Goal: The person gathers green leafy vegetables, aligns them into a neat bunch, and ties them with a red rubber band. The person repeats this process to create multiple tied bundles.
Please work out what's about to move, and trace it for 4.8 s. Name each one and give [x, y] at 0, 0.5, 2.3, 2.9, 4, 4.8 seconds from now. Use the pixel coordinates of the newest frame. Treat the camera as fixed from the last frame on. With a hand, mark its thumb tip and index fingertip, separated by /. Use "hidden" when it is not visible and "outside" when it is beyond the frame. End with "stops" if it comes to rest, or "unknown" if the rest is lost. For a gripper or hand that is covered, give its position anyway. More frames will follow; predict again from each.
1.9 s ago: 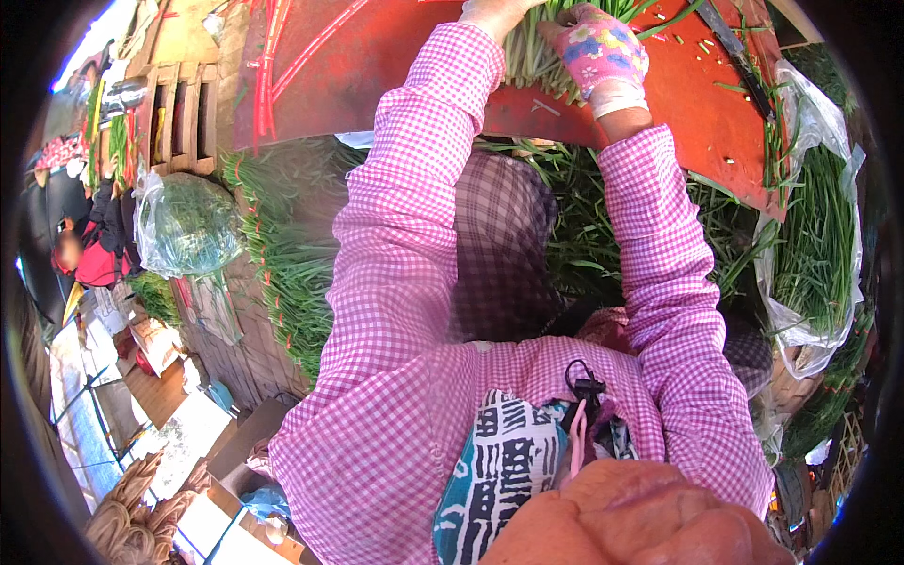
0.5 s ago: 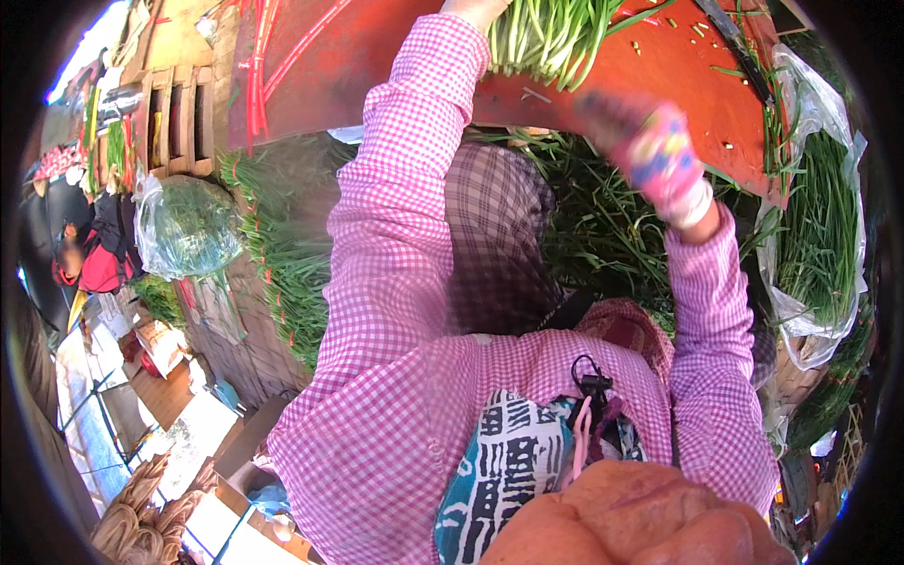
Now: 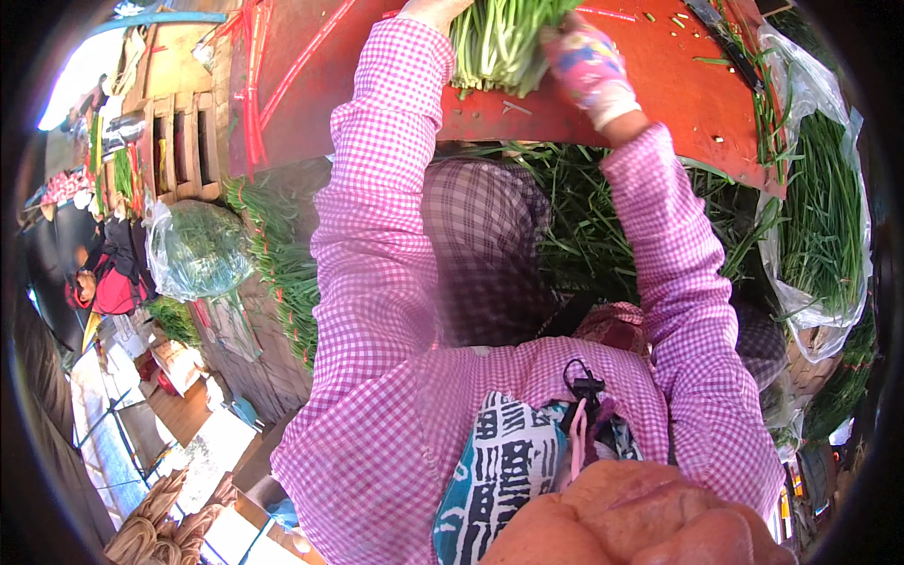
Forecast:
bunch of green chives: [504, 35] [531, 29] outside [535, 3] outside [520, 5]
left hand: outside [544, 12]/outside [547, 14]/outside [551, 15]/outside [569, 18]/outside outside
right hand: [543, 34]/[553, 27] [602, 18]/[609, 2] outside outside outside outside

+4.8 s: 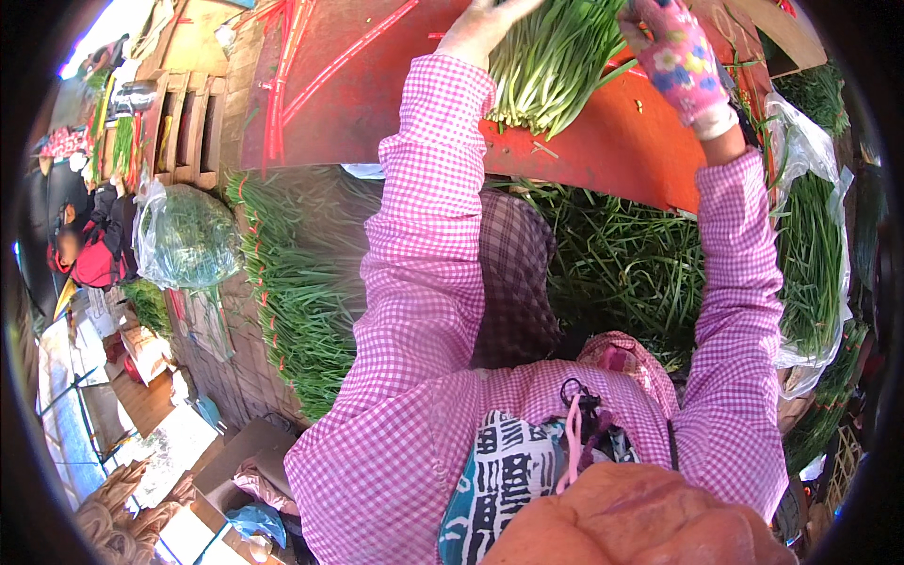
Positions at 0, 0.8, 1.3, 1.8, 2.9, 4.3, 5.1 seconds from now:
bunch of green chives: [558, 49] [558, 65] [558, 73] [572, 69] [550, 66] [550, 46] [616, 49]
right hand: [623, 30]/[622, 15] [615, 114]/[603, 85] [580, 36]/[583, 26] [558, 200]/[552, 165] [590, 107]/[577, 92] [610, 69]/[609, 68] [584, 99]/[583, 91]

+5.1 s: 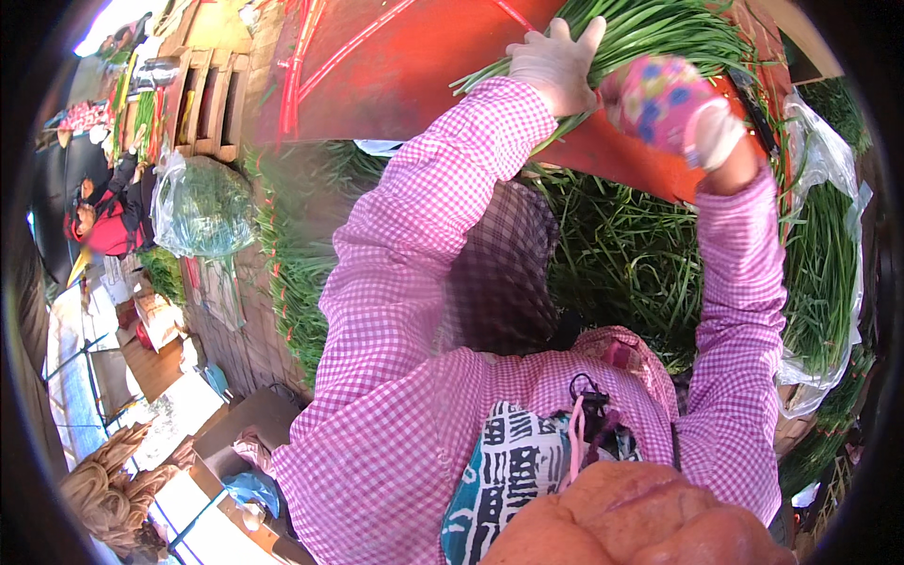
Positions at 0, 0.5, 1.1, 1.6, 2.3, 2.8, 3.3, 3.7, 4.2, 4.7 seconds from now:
bunch of green chives: [636, 40] [641, 40] [652, 61] [596, 62] [652, 54] outside outside outside [627, 45] [617, 52]
red tie band: [513, 14] [542, 59] [581, 134] [571, 120] [607, 57] [584, 67] [568, 75] [553, 67] [535, 58] [545, 65]
left hand: [604, 99]/[589, 31] [593, 111]/[578, 63] [580, 97]/[609, 66] [572, 105]/[540, 32] [632, 72]/[623, 45] [619, 96]/[622, 45] [591, 82]/[586, 40] [587, 93]/[581, 52] [549, 91]/[516, 29] [548, 96]/[517, 25]
right hand: [601, 87]/[600, 79] [502, 16]/[503, 13] [548, 35]/[548, 31] [552, 46]/[547, 43] [578, 114]/[597, 80] [611, 74]/[588, 65] [581, 86]/[574, 60] [574, 105]/[569, 85] [539, 143]/[535, 130] [565, 104]/[573, 99]

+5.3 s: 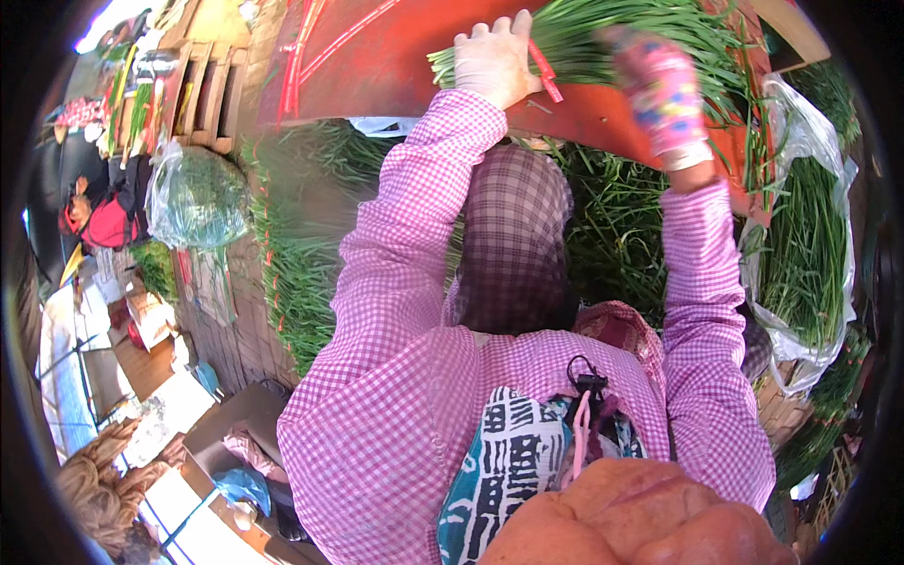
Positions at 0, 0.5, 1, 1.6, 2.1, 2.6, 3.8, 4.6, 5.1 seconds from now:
red tie band: [542, 66] [556, 86] [545, 61] [554, 80] [560, 99] hidden hidden [548, 70] [548, 68]
left hand: [535, 73]/[518, 18] [543, 66]/[519, 15] [555, 75]/[528, 34] [542, 71]/[519, 13] [551, 87]/[562, 47] [546, 63]/[542, 47] [522, 26]/[513, 29] [532, 70]/[534, 41] [551, 68]/[561, 54]
right hand: [615, 61]/[601, 35] [550, 62]/[529, 40] [592, 34]/[592, 16] [530, 52]/[529, 48] [533, 61]/[529, 48] [535, 46]/[528, 34] [525, 52]/[528, 37] [529, 48]/[526, 40] [533, 48]/[535, 45]

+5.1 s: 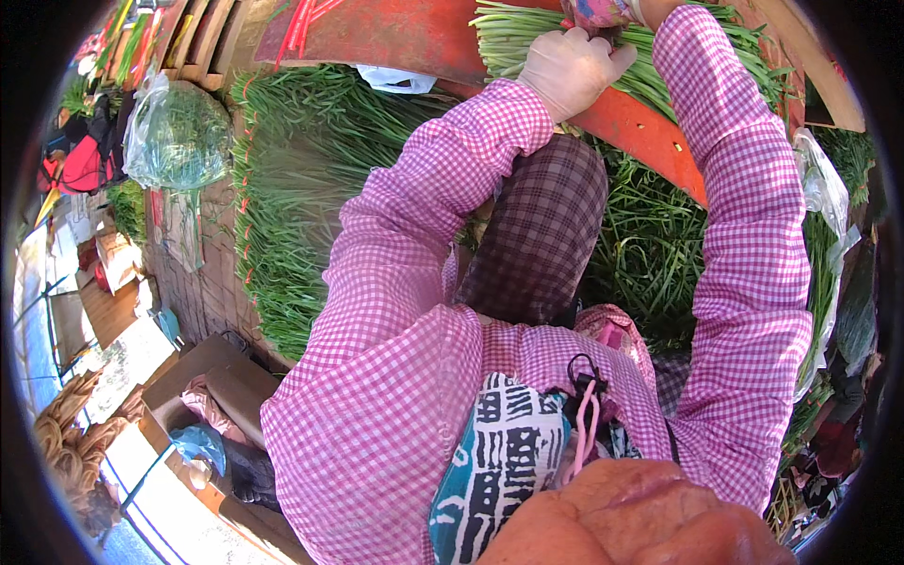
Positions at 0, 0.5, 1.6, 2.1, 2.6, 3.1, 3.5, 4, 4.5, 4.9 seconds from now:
bunch of green chives: [643, 59] [662, 58] [663, 69] [685, 74] [671, 70] [649, 11] outside [522, 25] outside outside
red tie band: [595, 59] [596, 58] hidden hidden [573, 57] [575, 32] outside [531, 33] hidden hidden
knife with black handle: hidden hidden hidden hidden hidden [809, 179] [809, 179] [809, 179] [782, 168] [765, 162]
left hand: [601, 61]/[617, 50] [586, 20]/[583, 29] [512, 18]/outside [621, 73]/[623, 2] [604, 67]/outside [640, 34]/outside outside outside [599, 96]/[689, 53] [625, 68]/[679, 44]
right hand: [583, 34]/[584, 32] [609, 42]/[610, 46] [549, 62]/[550, 45] [532, 88]/[535, 64] [509, 300]/[503, 277] [572, 432]/[560, 414] [708, 219]/[711, 174] [703, 141]/[701, 119] [749, 110]/[749, 110] [736, 158]/[741, 147]

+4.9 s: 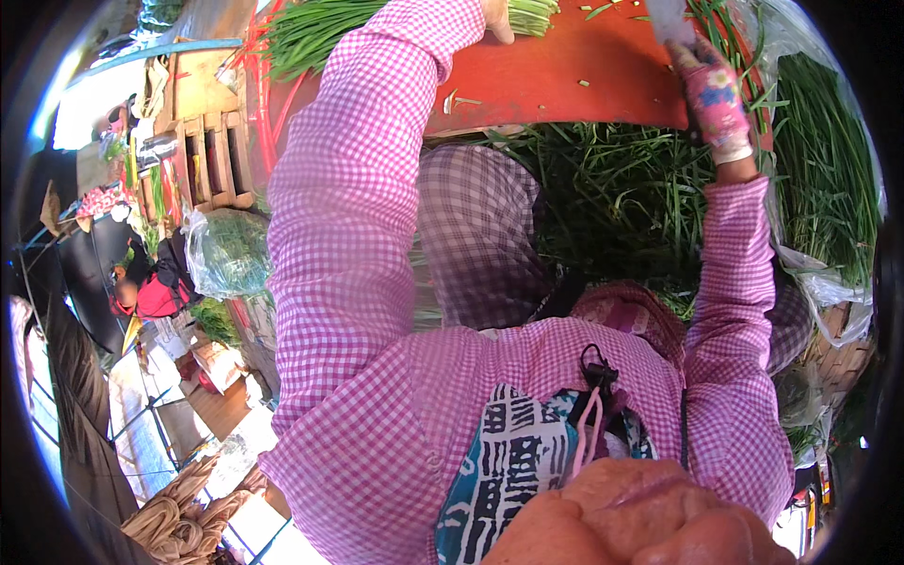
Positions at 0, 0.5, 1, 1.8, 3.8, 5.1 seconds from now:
bunch of green chives: [360, 21] [431, 53] [381, 83] [380, 84] [420, 167] [350, 167]
red tie band: hidden hidden hidden hidden [402, 162] [320, 120]
knife with black handle: [672, 31] [603, 69] [589, 62] [627, 118] [649, 6] [649, 6]
left hand: [500, 44]/outside [529, 59]/[519, 23] [524, 50]/[510, 28] [530, 40]/[532, 35] [434, 181]/[407, 109] [292, 171]/[269, 72]
right hand: [669, 50]/[673, 37] [599, 117]/[613, 120] [602, 107]/[612, 103] [574, 67]/[583, 76] [595, 121]/[604, 81] [372, 189]/[368, 131]

